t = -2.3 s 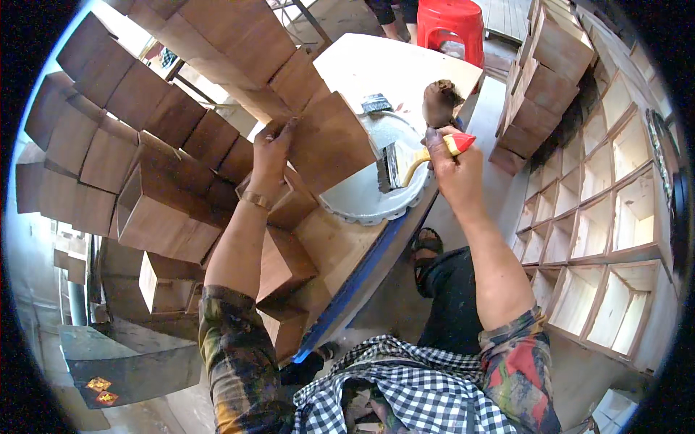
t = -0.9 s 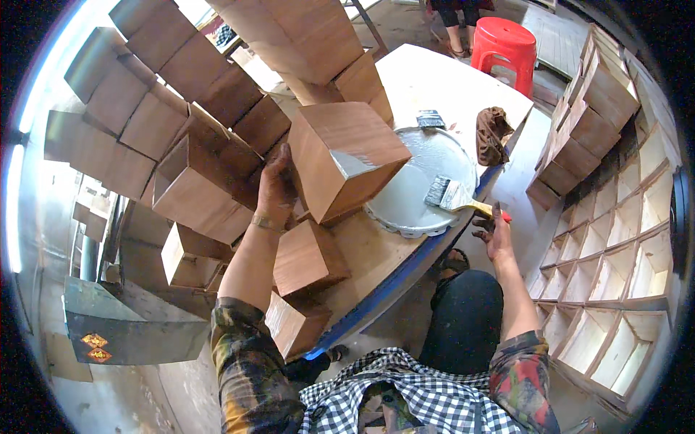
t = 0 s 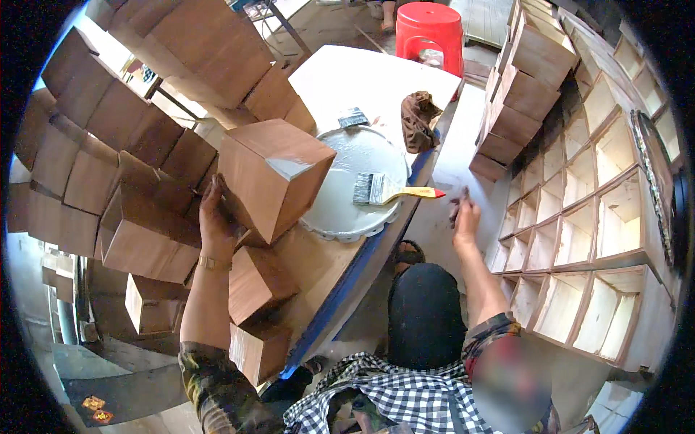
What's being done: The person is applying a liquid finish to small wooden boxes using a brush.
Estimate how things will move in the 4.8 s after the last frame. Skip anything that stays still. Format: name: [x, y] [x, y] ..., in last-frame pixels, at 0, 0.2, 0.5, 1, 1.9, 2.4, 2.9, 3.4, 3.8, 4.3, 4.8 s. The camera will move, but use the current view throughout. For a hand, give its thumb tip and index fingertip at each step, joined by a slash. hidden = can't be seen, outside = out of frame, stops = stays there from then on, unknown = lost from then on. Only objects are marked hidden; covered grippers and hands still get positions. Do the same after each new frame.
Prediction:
stained wooden box: [276, 176] [283, 174] [288, 188] [300, 242] [260, 335] [195, 317] [231, 321] [243, 332] [227, 323] [230, 319] [245, 328]
brown stained rag: [419, 120] [419, 120] [418, 115] [459, 111] [285, 326] [264, 361] [273, 337] [240, 331] [265, 352] [239, 347] [252, 331]
left hand: [213, 180]/[222, 177] [222, 179]/[228, 173] [229, 190]/[235, 190] [237, 257]/[243, 257] [269, 369]/[265, 354] [233, 353]/[226, 344] [271, 362]/[263, 362] [287, 377]/[277, 372] [274, 358]/[264, 359] [280, 363]/[255, 351] [274, 367]/[245, 353]
right hand: [463, 190]/[453, 201] [458, 154]/[465, 150] [414, 135]/[421, 109] [486, 98]/[475, 89] [288, 308]/[285, 291] [281, 348]/[279, 342] [334, 265]/[297, 257] [259, 327]/[243, 305] [287, 343]/[272, 335] [272, 337]/[247, 339] [286, 302]/[274, 294]

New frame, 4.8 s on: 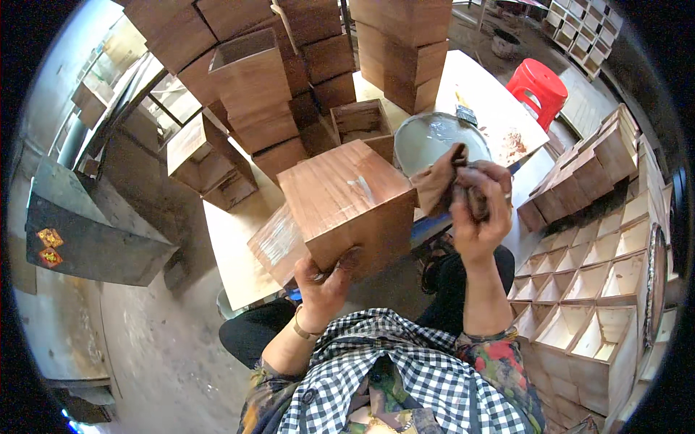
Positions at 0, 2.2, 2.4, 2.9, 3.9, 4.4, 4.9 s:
stained wooden box: [347, 208] [350, 206] [345, 207] [346, 219] [364, 225] [375, 227] [399, 215]
brown stained rag: [451, 182] [459, 177] [410, 193] [411, 210] [476, 212] [471, 216] [414, 215]
left hand: [350, 262]/[329, 235] [339, 262]/[331, 247] [347, 270]/[339, 255] [346, 282]/[344, 267] [316, 247]/[326, 226] [326, 245]/[338, 228] [392, 240]/[390, 229]
right hand: [455, 186]/[465, 170] [465, 169]/[475, 155] [415, 191]/[415, 173] [407, 215]/[403, 199] [494, 190]/[489, 186] [491, 193]/[490, 186] [436, 221]/[434, 208]

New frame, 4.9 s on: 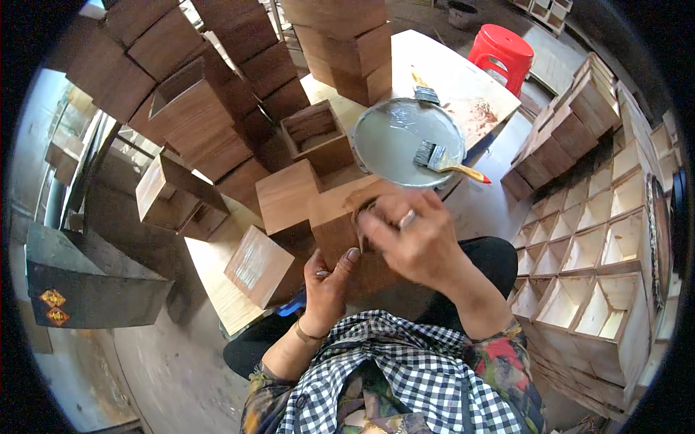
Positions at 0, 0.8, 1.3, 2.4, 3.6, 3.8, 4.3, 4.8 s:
stained wooden box: [345, 228] [367, 221] [348, 228] [209, 263] [203, 270] stops
stained wooden box: [264, 268] [264, 268] [264, 268] [264, 268] [263, 262] [266, 262] [272, 259] [255, 287]
paintbrush with yellow, red-tipped handle: [446, 163] [446, 163] [446, 163] [446, 163] [460, 151] [453, 166] [465, 201] [428, 216]
brown stained rag: [369, 220] [497, 136] [473, 113] [464, 114] stops
left hand: [351, 251]/[350, 238] [341, 247]/[338, 232] [330, 255]/[327, 237] [237, 289]/[224, 282] [281, 295]/[242, 277] [278, 292]/[242, 277] [272, 290]/[255, 276] [249, 289]/[254, 280]
right hand: [390, 225]/[382, 214] [515, 115]/[506, 113] [489, 107]/[488, 108] [393, 222]/[391, 221] [491, 156]/[485, 156] [483, 171]/[477, 169] [494, 212]/[488, 209] [496, 200]/[479, 208]

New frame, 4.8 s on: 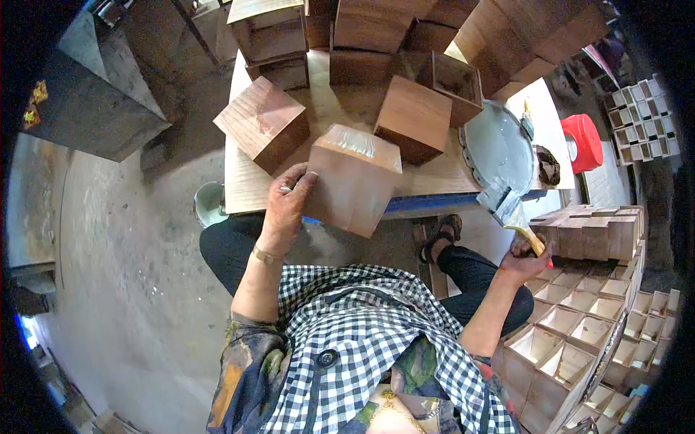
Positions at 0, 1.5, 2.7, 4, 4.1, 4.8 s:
stained wooden box: [353, 179] [348, 166] [346, 205] [382, 211] [380, 208] [357, 203]
paintbrush with yellow, red-tipped handle: [515, 219] [490, 206] [484, 219] [501, 204] [502, 205] [487, 205]
left hand: [314, 176]/[321, 169] [304, 140]/[318, 127] [299, 167]/[307, 165] [309, 190]/[313, 176] [310, 187]/[314, 173] [309, 171]/[309, 173]
right hand: [552, 243]/[538, 239] [523, 228]/[513, 219] [529, 220]/[518, 221] [531, 230]/[505, 212] [530, 229]/[505, 212] [522, 201]/[513, 198]

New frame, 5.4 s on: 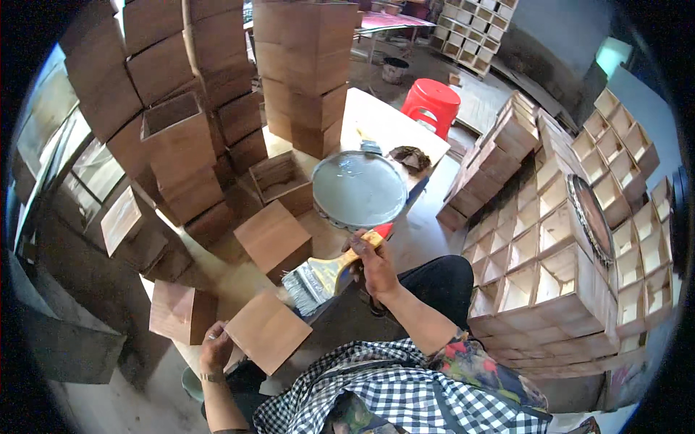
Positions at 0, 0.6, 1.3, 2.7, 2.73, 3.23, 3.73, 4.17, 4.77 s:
stained wooden box: [268, 332] [266, 333] [273, 333] [280, 326] [280, 326] [281, 328] [284, 327] [268, 317] [271, 317]
paintbrush with yellow, red-tipped handle: [329, 272] [334, 269] [335, 270] [278, 291] [285, 285] [248, 308] [312, 250] [340, 282] [340, 280]
left hand: [227, 330]/[230, 331] [227, 330]/[229, 330] [235, 328]/[235, 332] [240, 326]/[246, 321] [240, 326]/[246, 321] [239, 327]/[246, 322] [241, 333]/[242, 323] [237, 297]/[239, 285] [231, 326]/[234, 318]
right hand: [355, 240]/[349, 241] [367, 238]/[361, 242] [368, 243]/[362, 251] [276, 264]/[281, 266] [284, 256]/[289, 258] [246, 279]/[251, 278] [313, 228]/[315, 225] [339, 259]/[338, 256] [367, 248]/[364, 243]

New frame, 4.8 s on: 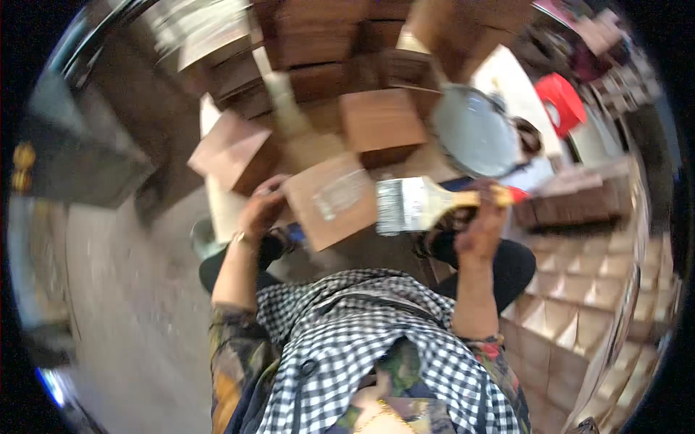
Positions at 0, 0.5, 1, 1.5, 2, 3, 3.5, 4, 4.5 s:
paintbrush with yellow, red-tipped handle: [437, 202] [338, 231] [433, 188] [405, 190] [329, 214] [287, 223] [300, 211] [348, 175] [320, 165]
left hand: [284, 191]/[291, 184] [290, 189]/[299, 188] [290, 189]/[299, 186] [290, 190]/[298, 187] [290, 191]/[298, 188] [292, 189]/[302, 187] stops
right hand: [483, 187]/[480, 182] [357, 216]/[361, 211] [466, 162]/[463, 163] [428, 167]/[430, 167] [348, 192]/[348, 187] [284, 233]/[288, 218] [295, 196]/[305, 192] [351, 155]/[363, 151] [307, 140]/[324, 136]

